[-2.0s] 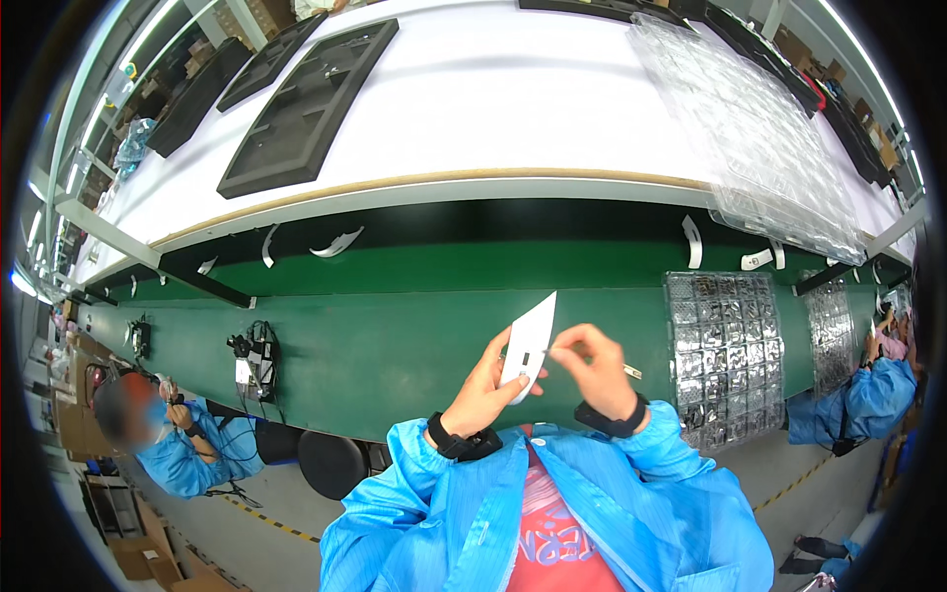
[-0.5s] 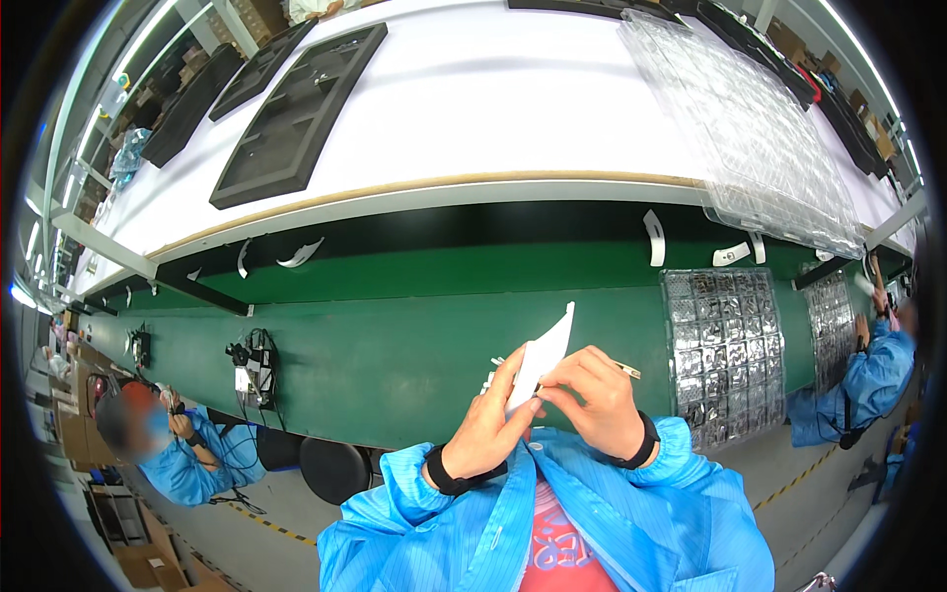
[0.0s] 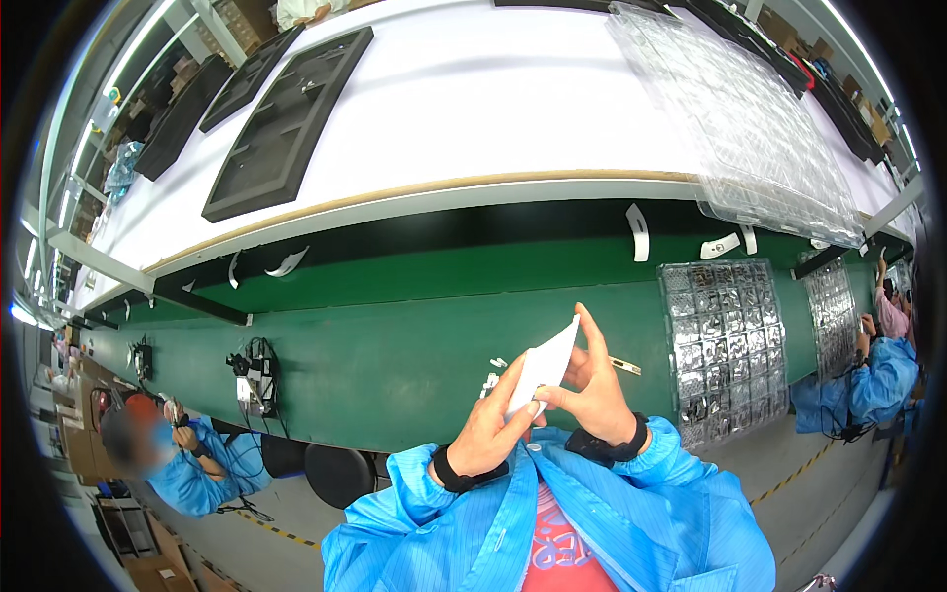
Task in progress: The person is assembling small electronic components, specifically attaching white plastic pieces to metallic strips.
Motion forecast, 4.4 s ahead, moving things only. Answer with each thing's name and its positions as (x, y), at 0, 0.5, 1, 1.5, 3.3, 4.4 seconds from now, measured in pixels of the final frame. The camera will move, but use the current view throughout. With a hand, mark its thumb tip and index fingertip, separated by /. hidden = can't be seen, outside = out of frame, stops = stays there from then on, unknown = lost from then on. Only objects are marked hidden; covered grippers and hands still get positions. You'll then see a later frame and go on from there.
white curved plastic cover: (545, 364) (540, 362) (532, 341) hidden (341, 254) (341, 254)
white curved plastic cover: (719, 246) (719, 246) (719, 246) hidden (451, 385) (476, 377)
left hand: (535, 405)/(527, 355) (529, 395)/(526, 346) (523, 371)/(524, 334) (452, 261)/(447, 249) (458, 409)/(456, 384) (486, 400)/(473, 355)
right hand: (540, 394)/(578, 308) (540, 374)/(553, 323) (527, 354)/(530, 322) (619, 284)/(627, 269) (525, 349)/(518, 337) (528, 385)/(522, 380)

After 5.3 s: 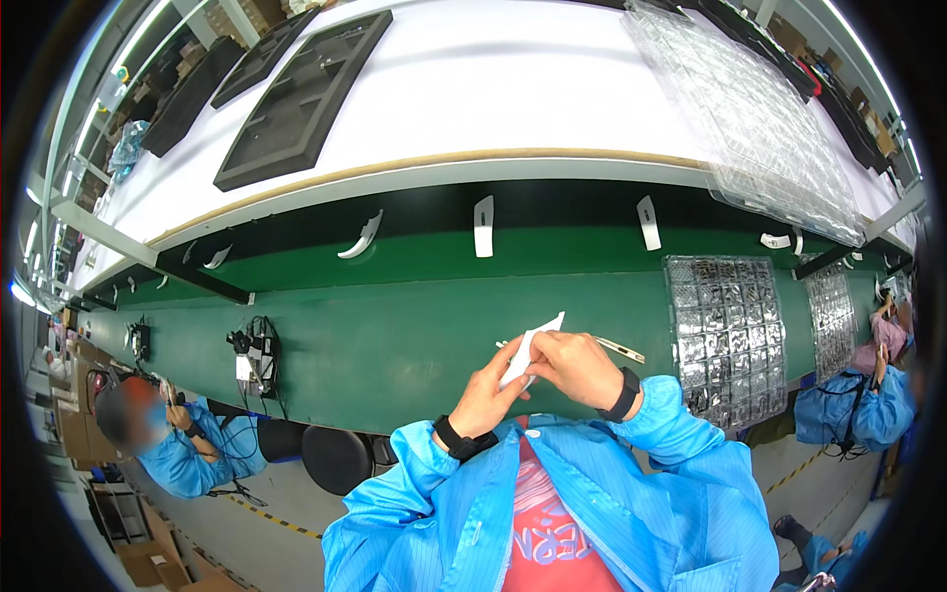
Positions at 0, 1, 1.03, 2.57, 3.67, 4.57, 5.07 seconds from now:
white curved plastic cover: (528, 348) (496, 227) (509, 224) (338, 263) stops
white curved plastic cover: (775, 240) hidden hidden hidden (536, 364) (427, 376) (467, 371)
left hand: (525, 378)/(522, 336) (496, 261)/(489, 240) (490, 252)/(482, 231) (555, 317)/(550, 305) (491, 377)/(494, 351) (445, 404)/(445, 387) (484, 399)/(465, 346)
right hand: (533, 367)/(540, 357) (576, 343)/(582, 329) (574, 343)/(579, 331) (589, 123)/(584, 118) (569, 343)/(552, 327) (529, 365)/(526, 362) (534, 368)/(526, 362)

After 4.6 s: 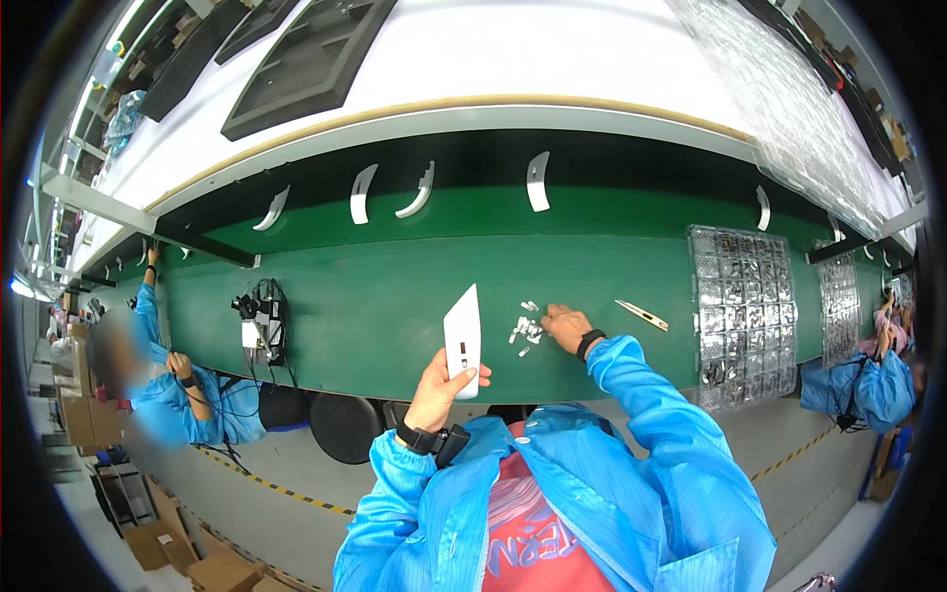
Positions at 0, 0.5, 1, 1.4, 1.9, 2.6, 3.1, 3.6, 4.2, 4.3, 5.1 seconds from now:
white curved plastic cover: (463, 339) (512, 328) (548, 331) (553, 335) (563, 347) (478, 236) (474, 215) (467, 177) stops
black foam compartment tray: (308, 59) (308, 59) (308, 59) (308, 59) (308, 59) (308, 59) (308, 59) (308, 59) (311, 59) (312, 86) (333, 308)
small metallic strip: hidden (560, 333) (552, 365) (554, 368) hidden hidden hidden hidden hidden hidden hidden
left hand: (473, 369)/(472, 351) (520, 364)/(498, 307) (552, 372)/(529, 316) (555, 376)/(537, 320) (554, 379)/(546, 328) (484, 252)/(471, 225) (512, 196)/(506, 189) (519, 195)/(524, 169) (318, 136)/(301, 120) (274, 213)/(257, 190) (297, 473)/(329, 417)
right hand: (550, 328)/(547, 325) (568, 331)/(560, 325) (565, 359)/(564, 351) (562, 361)/(565, 353) (565, 360)/(588, 315) (581, 338)/(573, 328) (614, 318)/(608, 316) (653, 175)/(629, 157) (419, 3)/outside outside (533, 307)/(532, 277)

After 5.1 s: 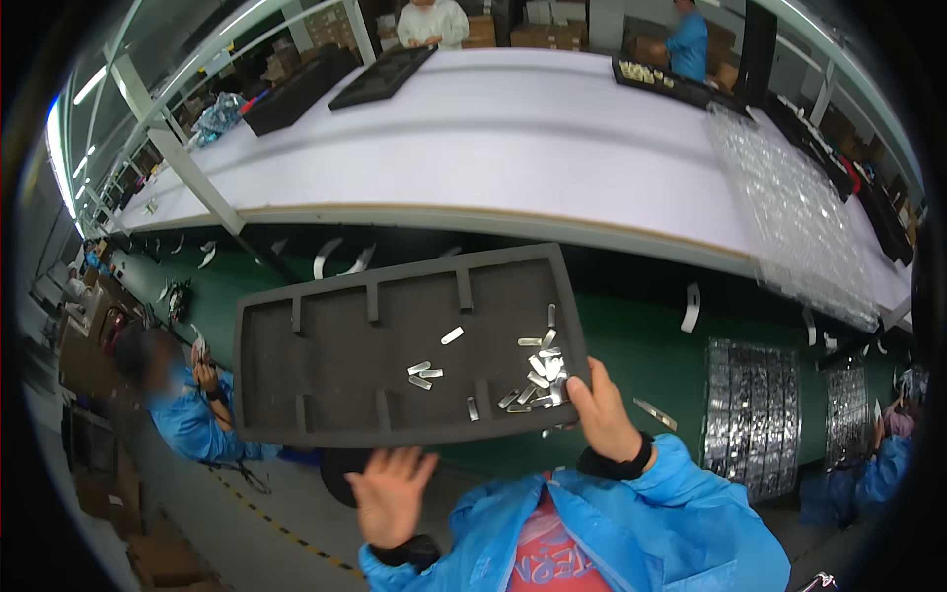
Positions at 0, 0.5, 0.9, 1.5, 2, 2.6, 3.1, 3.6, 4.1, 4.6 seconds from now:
black foam compartment tray: (407, 351) (453, 372) (520, 380) (646, 473) (492, 367) (435, 390) (500, 229) (500, 153) (447, 106) (396, 68)
left hand: (339, 472)/(381, 436) (508, 439)/(494, 414) (552, 434)/(537, 413) (583, 452)/(613, 432) (544, 427)/(527, 407) (399, 452)/(392, 423) (413, 232)/(424, 216) (420, 145)/(404, 125) (408, 165)/(416, 134) (348, 81)/(350, 63)
right hand: (575, 377)/(576, 357) (589, 411)/(584, 404) (608, 396)/(590, 396) (621, 387)/(604, 387) (624, 394)/(608, 395) (632, 411)/(624, 413) (615, 425)/(608, 423) (610, 422)/(605, 420) (592, 411)/(587, 409) (590, 408)/(586, 410)

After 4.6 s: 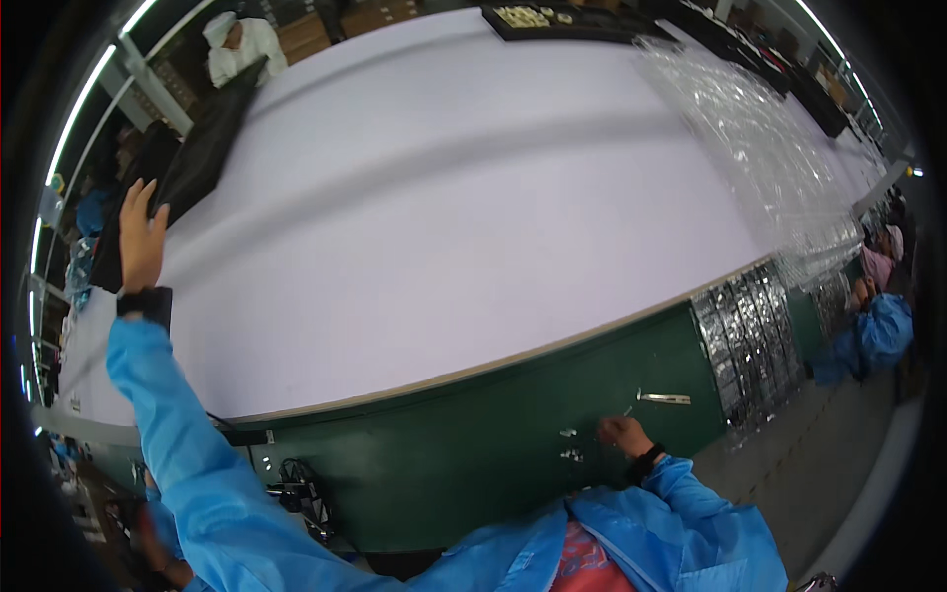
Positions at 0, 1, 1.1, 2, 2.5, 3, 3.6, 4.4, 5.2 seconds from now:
slim metal tweezers: (666, 398) (666, 398) (666, 398) (666, 398) (666, 398) (666, 398) (660, 401) (672, 452) (690, 441)
small metallic strip: hidden hidden hidden hidden (634, 413) (640, 446) (652, 457) (658, 459) (665, 450)
left hand: (152, 210)/(141, 184) (572, 480)/(569, 461) (576, 479)/(574, 461) (577, 468)/(576, 455) (627, 445)/(624, 433) (633, 445)/(637, 443) (647, 458)/(651, 449) (649, 457)/(653, 450) (658, 449)/(660, 443)
right hand: (605, 423)/(600, 424) (621, 447)/(622, 436) (623, 446)/(623, 436) (634, 395)/(633, 384) (639, 416)/(637, 407) (649, 452)/(651, 443) (664, 411)/(663, 402) (668, 465)/(665, 447) (670, 458)/(675, 443)

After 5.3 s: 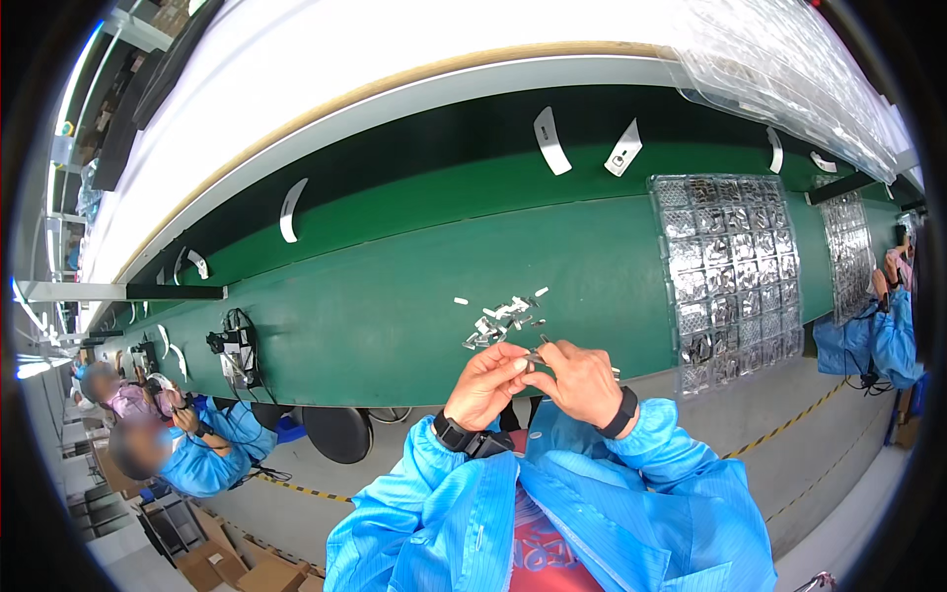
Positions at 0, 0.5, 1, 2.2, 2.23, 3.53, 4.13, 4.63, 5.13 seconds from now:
white curved plastic cover: (623, 149) (623, 149) (623, 149) (543, 148) (544, 148) (361, 374) (366, 359) (383, 354) (417, 302)
slim metal tweezers: (570, 364) (559, 352) (624, 326) (607, 322) (607, 322) hidden hidden hidden hidden
small metallic strip: (530, 363) (542, 352) (542, 356) hidden hidden (432, 339) (428, 348) hidden hidden
left hand: (518, 359)/(523, 352) (529, 349)/(537, 341) (535, 352)/(537, 348) (545, 164)/(538, 152) (544, 164)/(539, 152) (417, 371)/(389, 303) (432, 363)/(413, 292) (438, 353)/(417, 294) (460, 304)/(449, 258)
right hand: (524, 378)/(548, 360) (549, 356)/(559, 351) (596, 320)/(601, 311) (633, 312)/(635, 315) (634, 311)/(637, 312) (434, 331)/(432, 318) (436, 341)/(434, 331) (447, 333)/(447, 301) (481, 292)/(498, 256)

